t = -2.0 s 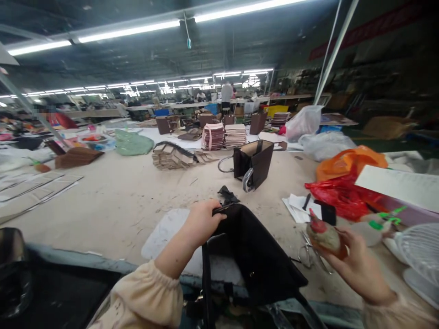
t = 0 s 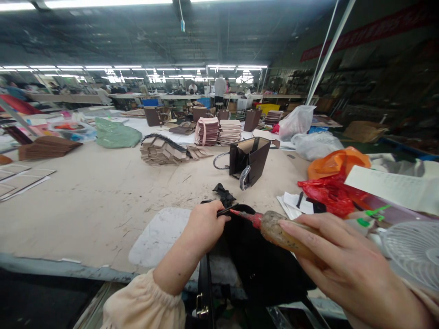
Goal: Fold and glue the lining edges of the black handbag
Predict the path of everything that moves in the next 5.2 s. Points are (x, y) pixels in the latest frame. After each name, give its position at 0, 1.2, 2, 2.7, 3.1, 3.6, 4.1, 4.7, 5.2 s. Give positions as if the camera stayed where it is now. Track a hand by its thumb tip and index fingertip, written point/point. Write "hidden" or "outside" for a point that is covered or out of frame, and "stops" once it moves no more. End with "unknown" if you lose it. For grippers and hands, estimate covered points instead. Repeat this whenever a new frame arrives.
right hand: (302, 245)/(282, 226) (300, 248)/(274, 231) (298, 248)/(276, 234) (298, 249)/(276, 234) (298, 249)/(276, 234) (302, 249)/(280, 233) (304, 248)/(283, 232) (302, 244)/(282, 228) (301, 237)/(287, 224)

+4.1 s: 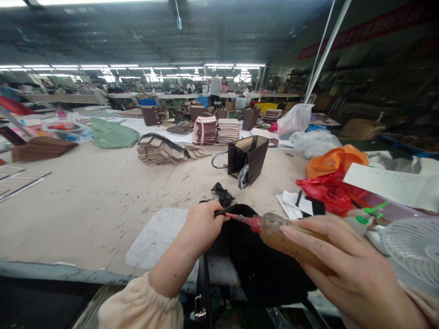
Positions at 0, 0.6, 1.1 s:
right hand: (304, 248)/(283, 232) (302, 244)/(282, 228) (301, 237)/(287, 223)

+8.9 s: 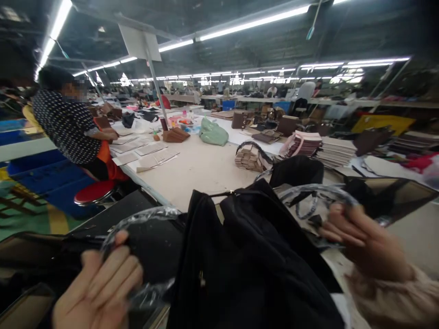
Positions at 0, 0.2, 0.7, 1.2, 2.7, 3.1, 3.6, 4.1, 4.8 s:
black handbag: (247, 265) (254, 267) (252, 200) (252, 210) (270, 213) stops
right hand: (342, 207)/(331, 220) (318, 197)/(306, 202) (351, 196)/(333, 199) (258, 288)/(249, 282) (262, 199)/(262, 195) (261, 197)/(264, 203) (263, 198)/(267, 204) (265, 199)/(267, 204) (266, 197)/(271, 204)

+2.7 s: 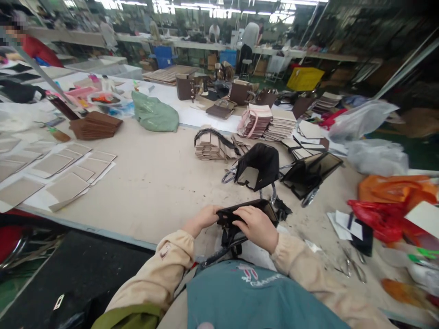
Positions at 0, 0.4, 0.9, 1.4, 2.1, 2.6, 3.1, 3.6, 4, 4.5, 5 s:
left hand: (224, 218)/(229, 215) (223, 218)/(233, 212) (230, 216)/(230, 211) (228, 215)/(230, 212) (228, 212)/(229, 213) (230, 212)/(231, 210) (229, 209)/(230, 210) (228, 208)/(229, 210) (229, 209)/(229, 211) (229, 212)/(230, 208) (219, 216)/(225, 210)
right hand: (236, 221)/(234, 214) (233, 213)/(236, 215) (234, 212)/(239, 215) (236, 213)/(239, 215) (237, 210)/(242, 214) (239, 209)/(243, 212) (242, 206)/(246, 209) (242, 204)/(246, 208) (241, 204)/(246, 207) (242, 204)/(243, 204) (241, 204)/(244, 207)

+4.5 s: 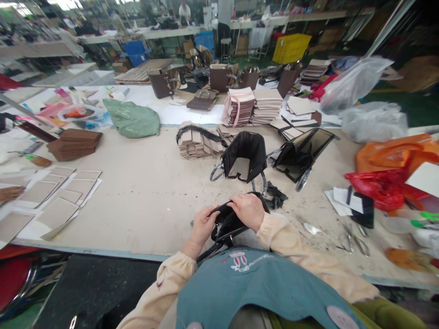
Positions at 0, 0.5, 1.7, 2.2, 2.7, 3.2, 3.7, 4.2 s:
left hand: (218, 213)/(220, 209) (209, 219)/(214, 211) (222, 200)/(223, 201) (221, 198)/(222, 198) (221, 199)/(222, 201) stops
right hand: (230, 203)/(232, 201) (229, 203)/(233, 205) (236, 197)/(236, 190) (235, 197)/(238, 200) (235, 194)/(238, 196) (235, 195)/(239, 196) (235, 194)/(239, 195) (235, 194)/(237, 192)

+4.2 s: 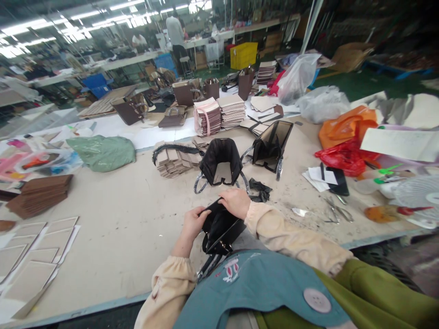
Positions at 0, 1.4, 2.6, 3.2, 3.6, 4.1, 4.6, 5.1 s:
left hand: (209, 211)/(210, 214) (211, 204)/(212, 205) (216, 199)/(217, 201) (216, 199)/(217, 202) (218, 200)/(218, 203) (224, 196)/(224, 199) stops
right hand: (220, 201)/(222, 198) (223, 198)/(225, 198) (230, 195)/(229, 189) (228, 193)/(229, 192) (229, 193)/(230, 193) (234, 196)/(229, 186) (234, 192)/(231, 187) (234, 193)/(234, 193)

